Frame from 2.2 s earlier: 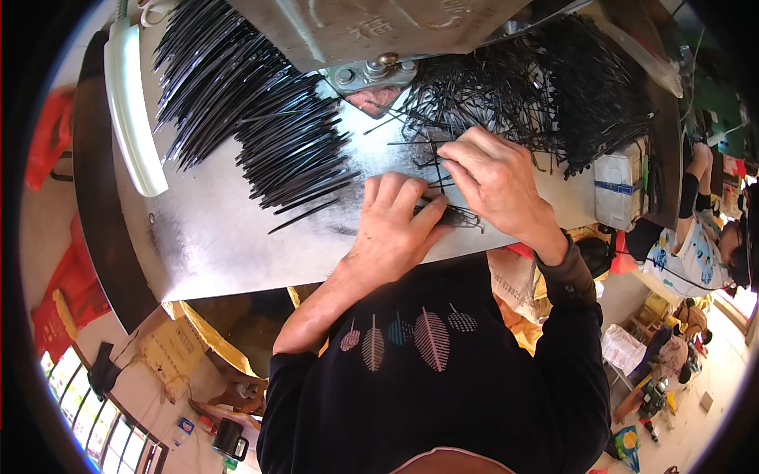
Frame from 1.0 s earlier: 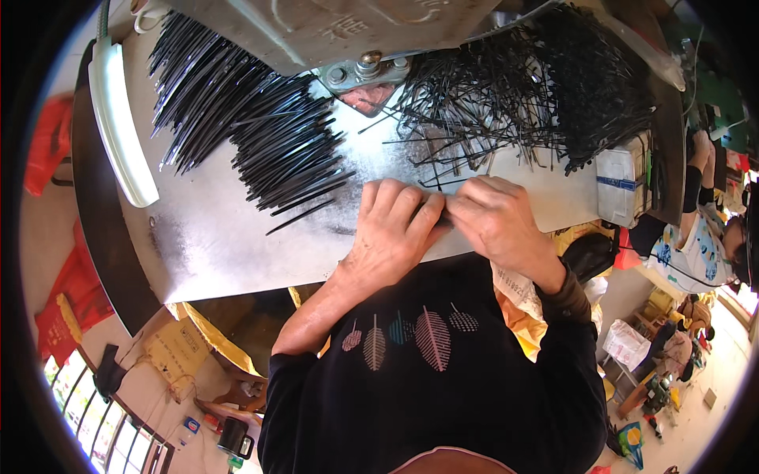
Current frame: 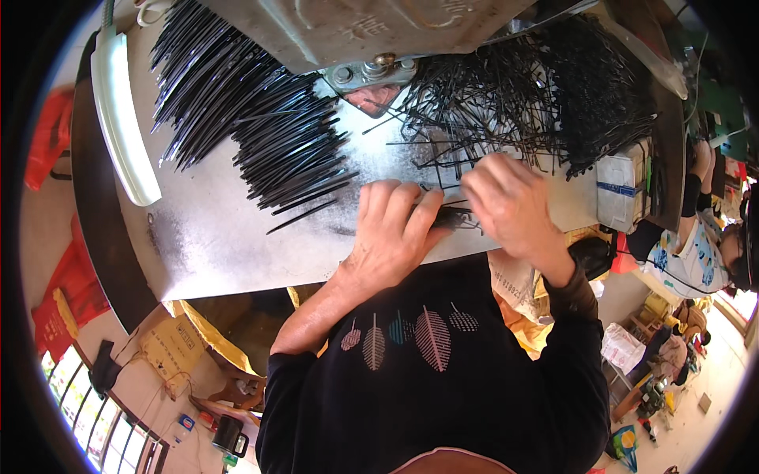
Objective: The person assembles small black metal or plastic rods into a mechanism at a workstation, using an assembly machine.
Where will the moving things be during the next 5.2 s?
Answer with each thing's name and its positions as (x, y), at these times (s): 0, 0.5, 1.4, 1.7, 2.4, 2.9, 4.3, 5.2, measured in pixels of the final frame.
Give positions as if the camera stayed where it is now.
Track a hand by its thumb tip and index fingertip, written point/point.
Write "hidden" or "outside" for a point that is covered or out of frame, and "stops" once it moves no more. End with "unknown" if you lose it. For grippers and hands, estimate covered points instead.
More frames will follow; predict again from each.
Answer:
bundle of black rods: (436, 216) (437, 213) (437, 211) (437, 212) (434, 209) (434, 212) (418, 214) (418, 216)
left hand: (439, 232)/(440, 202) (438, 232)/(443, 203) (437, 229)/(439, 205) (439, 230)/(438, 208) (439, 230)/(437, 210) (440, 229)/(438, 209) (401, 192)/(402, 179) (407, 186)/(414, 176)
right hand: (467, 189)/(473, 187) (470, 166)/(472, 165) (452, 172)/(453, 171) (449, 157)/(453, 155) (432, 146)/(439, 146) (460, 184)/(459, 177) (448, 175)/(455, 169) (432, 206)/(441, 196)

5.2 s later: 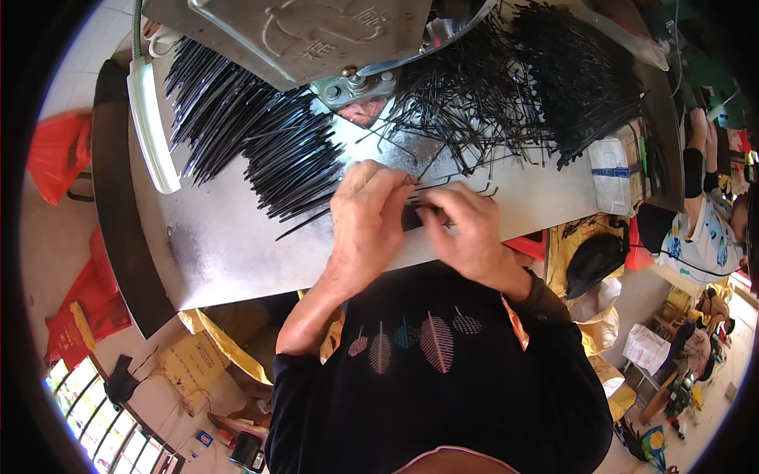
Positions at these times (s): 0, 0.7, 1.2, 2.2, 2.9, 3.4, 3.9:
bundle of black rods: (413, 216) (430, 210) (429, 211) (431, 208) (431, 204) stops
left hand: (401, 188)/(406, 178) (418, 216)/(418, 204) (435, 246)/(421, 203) (430, 232)/(418, 177) (425, 225)/(430, 187) (428, 225)/(427, 183) (425, 224)/(433, 195)
right hand: (426, 206)/(433, 195) (460, 168)/(466, 163) (451, 156)/(443, 149) (512, 176)/(510, 165) (460, 178)/(464, 170) (511, 172)/(506, 158) (489, 159)/(470, 146)

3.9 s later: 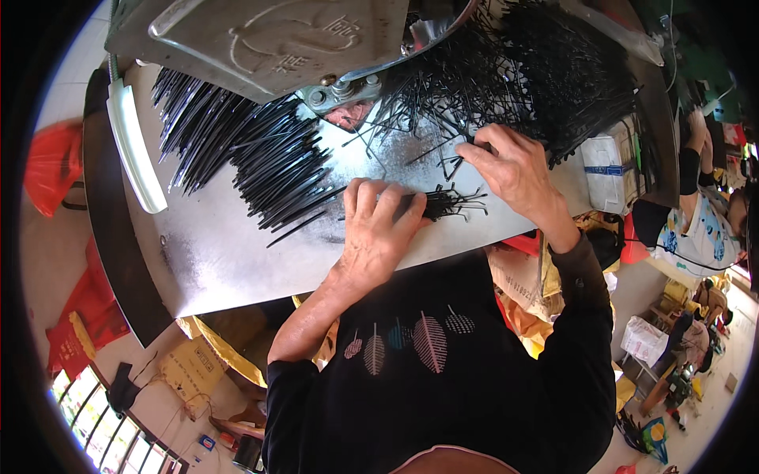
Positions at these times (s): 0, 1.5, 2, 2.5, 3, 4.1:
bundle of black rods: (427, 205) (425, 206) (428, 172) (402, 158) (411, 154) (429, 153)
left hand: (416, 226)/(423, 198) (416, 225)/(426, 200) (422, 192)/(426, 167) (384, 190)/(385, 159) (381, 187)/(380, 164) (420, 180)/(428, 157)
right hand: (479, 159)/(460, 146) (463, 157)/(457, 142) (453, 150)/(449, 131) (512, 174)/(515, 155) (515, 154)/(514, 123) (505, 153)/(508, 126)

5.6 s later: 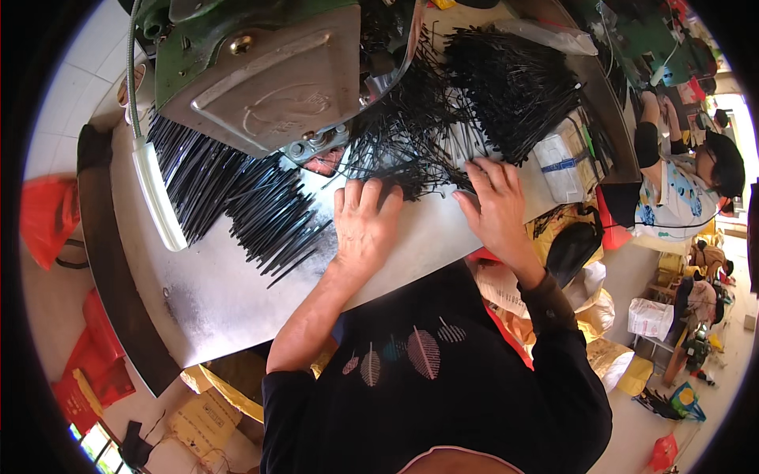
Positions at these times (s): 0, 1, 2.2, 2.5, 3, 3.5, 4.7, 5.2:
bundle of black rods: (401, 182) (397, 184) (398, 184) (396, 184) (399, 182) (395, 182) (380, 181) (380, 181)
small bundle of black rods: (472, 158) (470, 169) (462, 162) (462, 161) (466, 158) (473, 160) (482, 200) (466, 213)
left hand: (390, 210)/(397, 188) (395, 210)/(398, 190) (395, 209)/(397, 190) (395, 210)/(397, 190) (396, 208)/(398, 189) (392, 209)/(395, 190) (423, 243)/(426, 220) (437, 262)/(424, 207)
right hand: (460, 195)/(469, 164) (468, 177)/(481, 154) (451, 172)/(467, 142) (454, 172)/(472, 144) (459, 161)/(471, 149) (476, 173)/(481, 163) (497, 212)/(497, 202) (485, 220)/(482, 210)

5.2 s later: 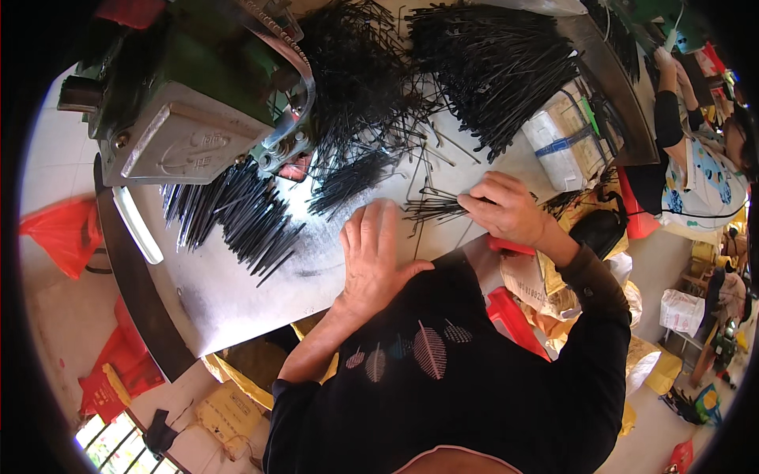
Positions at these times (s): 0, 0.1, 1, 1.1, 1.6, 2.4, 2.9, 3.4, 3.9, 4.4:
small bundle of black rods: (448, 206) (438, 213) (388, 227) (386, 228) (377, 228) (389, 226) (391, 237) stops
left hand: (421, 259)/(395, 203) (419, 263)/(391, 204) (405, 278)/(369, 218) (403, 278)/(369, 218) (377, 253)/(373, 226) (381, 259)/(375, 228) (388, 267)/(370, 225) (388, 263)/(374, 224) stops
right hand: (471, 213)/(465, 202) (464, 216)/(457, 206) (416, 224)/(403, 217) (410, 227)/(398, 219) (387, 238)/(381, 215) (429, 188)/(435, 187) (439, 213)/(436, 203) (483, 207)/(487, 203) (487, 202)/(485, 197) (507, 194)/(508, 188)

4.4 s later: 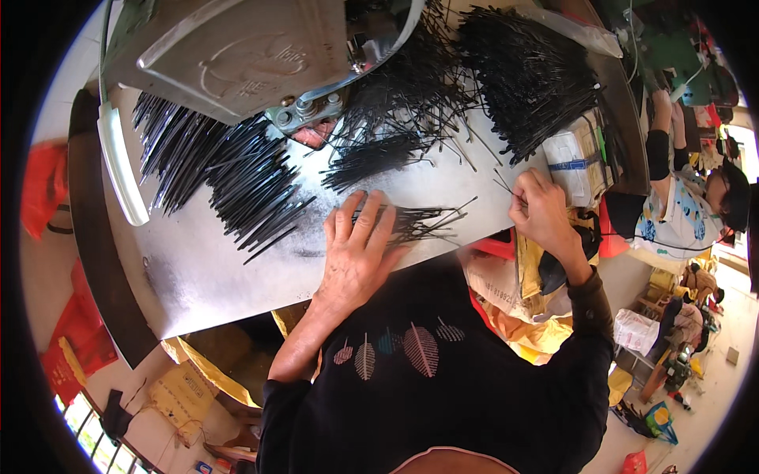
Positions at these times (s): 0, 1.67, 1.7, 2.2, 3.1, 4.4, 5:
small bundle of black rods: (404, 224) (384, 222) (381, 222) (373, 226) (366, 232) (330, 254) (341, 257)
left hand: (398, 251)/(392, 208) (379, 261)/(364, 218) (373, 262)/(356, 219) (360, 259)/(343, 217) (373, 259)/(352, 223) (286, 267)/(312, 231) (291, 270)/(317, 234)
right hand: (516, 198)/(520, 193) (424, 220)/(422, 205) (423, 221)/(420, 205) (417, 224)/(414, 210) (413, 221)/(393, 188) (362, 256)/(342, 237) (378, 213)/(349, 191)

